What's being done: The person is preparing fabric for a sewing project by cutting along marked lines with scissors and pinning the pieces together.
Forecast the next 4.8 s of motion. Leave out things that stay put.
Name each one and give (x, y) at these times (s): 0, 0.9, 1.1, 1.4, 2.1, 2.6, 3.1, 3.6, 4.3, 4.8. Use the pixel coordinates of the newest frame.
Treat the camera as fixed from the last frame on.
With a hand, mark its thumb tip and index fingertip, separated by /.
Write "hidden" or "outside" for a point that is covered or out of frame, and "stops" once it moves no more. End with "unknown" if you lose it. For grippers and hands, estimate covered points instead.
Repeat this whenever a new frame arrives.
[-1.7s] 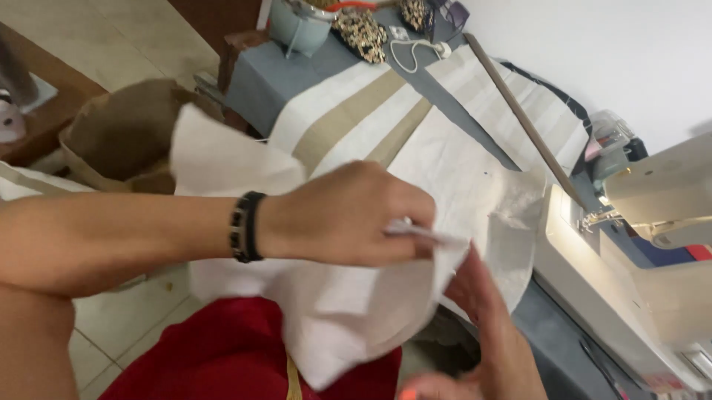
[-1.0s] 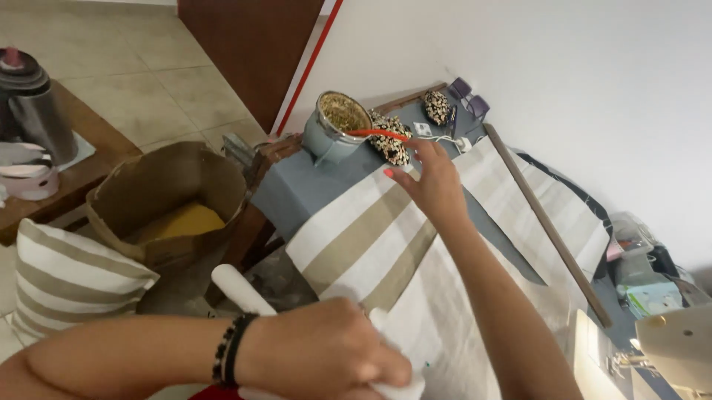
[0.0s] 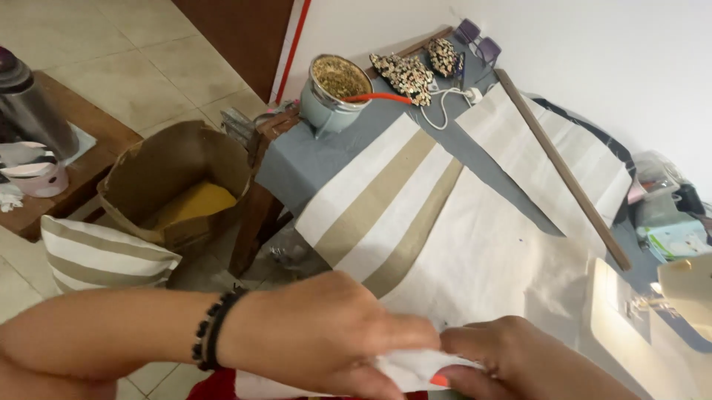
white pinned fabric panel: (478, 289) (438, 262) (441, 260) (444, 253) (444, 267) (419, 246) (404, 241) (406, 246) (403, 243) (391, 256)
left hand: outside/(426, 347) (418, 139)/(419, 118) (413, 151)/(406, 126) (342, 171)/(361, 180) (343, 257)/(359, 198) (323, 249)/(342, 221) (306, 245)/(322, 221) (299, 238)/(294, 214) (276, 224)/(288, 239) (282, 237)/(275, 258)
right hand: (438, 373)/(465, 387) (491, 214)/(513, 212) (480, 202)/(495, 197) (515, 236)/(530, 242) (448, 152)/(452, 150) (425, 126)/(438, 119) (403, 124)/(410, 127) (405, 123)/(410, 125) (409, 122)/(417, 125) (371, 345)/(383, 304)

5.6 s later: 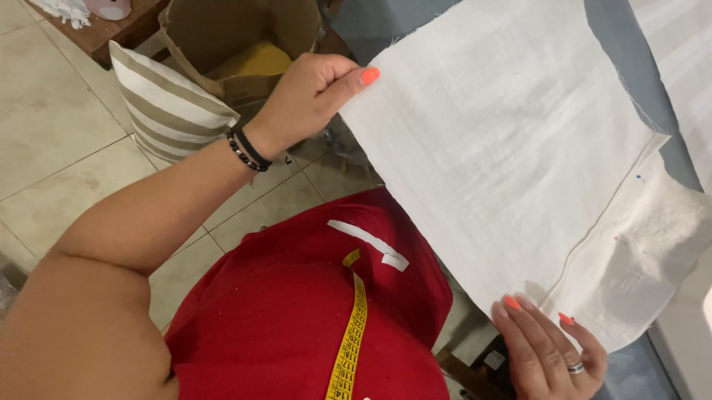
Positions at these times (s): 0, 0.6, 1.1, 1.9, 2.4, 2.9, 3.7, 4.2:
white pinned fabric panel: (534, 172) (545, 163) (518, 169) (512, 153) (563, 136) (526, 106) (517, 130) (529, 146)
left hand: (374, 75)/(326, 101) (383, 89)/(381, 85) (408, 84)/(407, 39) (378, 112)/(366, 107) (415, 130)/(410, 103) (359, 82)/(343, 53) (362, 13)/(354, 1) (374, 61)/(324, 54)
right hand: (507, 310)/(495, 306) (527, 326)/(548, 288) (634, 138)/(653, 117) outside outside outside (638, 223)/(659, 208) outside

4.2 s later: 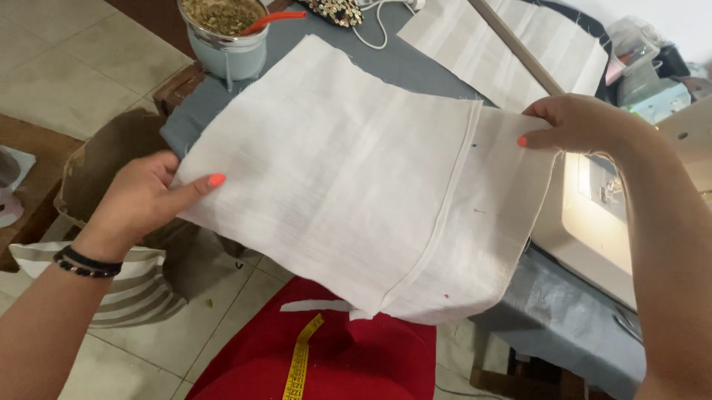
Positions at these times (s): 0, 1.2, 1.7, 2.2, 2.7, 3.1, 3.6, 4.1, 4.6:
white pinned fabric panel: (373, 183) (353, 216) (451, 148) (385, 131) (381, 142) (393, 153) (415, 151) (410, 133) (418, 133)
beige and white striped fabric panel: hidden (501, 170) (428, 58) outside hidden hidden hidden (394, 222) (394, 222)
left hand: (219, 181)/(176, 194) (251, 167)/(246, 189) (401, 273)/(426, 236) (384, 209)/(404, 228) (342, 216)/(364, 260) (360, 270)/(364, 240) (283, 224)/(304, 187) (275, 161)/(289, 145) (300, 138)/(303, 137)
right hand: (527, 142)/(526, 136) (487, 211)/(484, 196) (568, 8)/outside (436, 19)/outside (436, 240)/(437, 181) (487, 292)/(472, 267) (502, 284)/(490, 282) (573, 224)/(561, 225) (563, 226)/(552, 226)

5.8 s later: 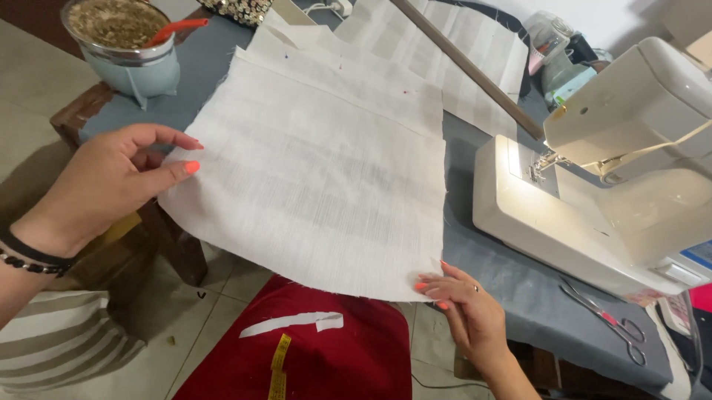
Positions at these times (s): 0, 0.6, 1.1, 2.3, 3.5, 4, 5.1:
white pinned fabric panel: (323, 167) (323, 166) (324, 172) (325, 166) (335, 169) (333, 162) (332, 144)
left hand: (191, 168)/(197, 160) (181, 159)/(179, 133) (176, 150)/(164, 143) (160, 161)/(155, 151) (304, 69)/(287, 65) (288, 17)/(289, 8) (281, 134)/(265, 101)
right hand: (444, 298)/(432, 298) (412, 123)/(425, 119) (416, 117)/(437, 133) (424, 126)/(436, 131) (385, 124)/(390, 116) (382, 124)/(385, 115) (393, 145)/(427, 113)

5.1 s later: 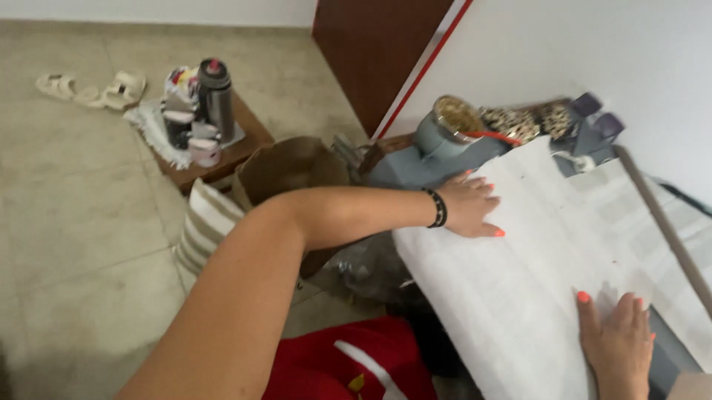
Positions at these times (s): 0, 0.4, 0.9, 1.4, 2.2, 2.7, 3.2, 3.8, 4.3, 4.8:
white pinned fabric panel: (523, 261) (508, 264) (518, 265) (526, 272) (537, 267) (541, 257) (535, 257) (538, 266) (537, 264) (531, 259)
left hand: (503, 231)/(497, 201) (409, 231)/(423, 191) (407, 221)/(412, 180) (399, 255)/(440, 249) (458, 208)/(446, 202) (448, 204)/(443, 198) (445, 210)/(454, 200) (439, 216)/(457, 209) (443, 221)/(459, 210) (441, 219)/(443, 215)
right hand: (581, 300)/(633, 295) (583, 301)/(610, 282) outside/(506, 362) outside outside outside outside outside outside outside

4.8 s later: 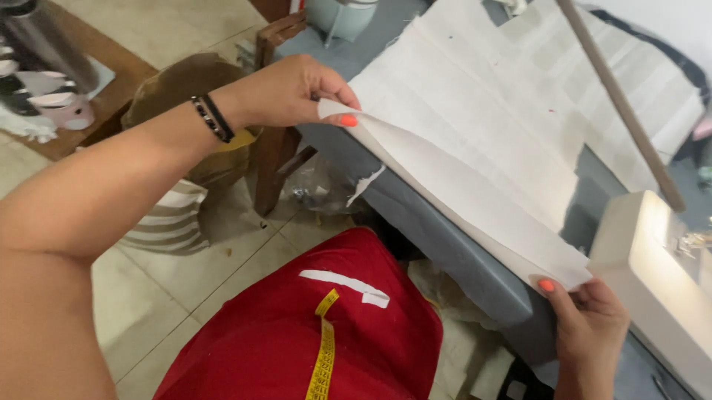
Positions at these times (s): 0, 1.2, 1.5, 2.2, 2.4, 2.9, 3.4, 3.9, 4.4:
white pinned fabric panel: (467, 139) (494, 141) (474, 137) (479, 141) (521, 160) (492, 145) (494, 167) (479, 172) (463, 187)
left hand: (352, 125)/(356, 118) (452, 153)/(489, 159) (530, 247)/(513, 217) (510, 249)/(512, 237) (511, 251)/(509, 237) (546, 250)/(523, 232) (520, 296)/(492, 293) (349, 157)/(384, 168) (342, 160)/(364, 146)
right hand: (545, 280)/(558, 272) (537, 278)/(552, 266) (536, 282)/(557, 273) outside outside outside outside/(696, 387) (497, 296)/(491, 286) (558, 327)/(541, 315)

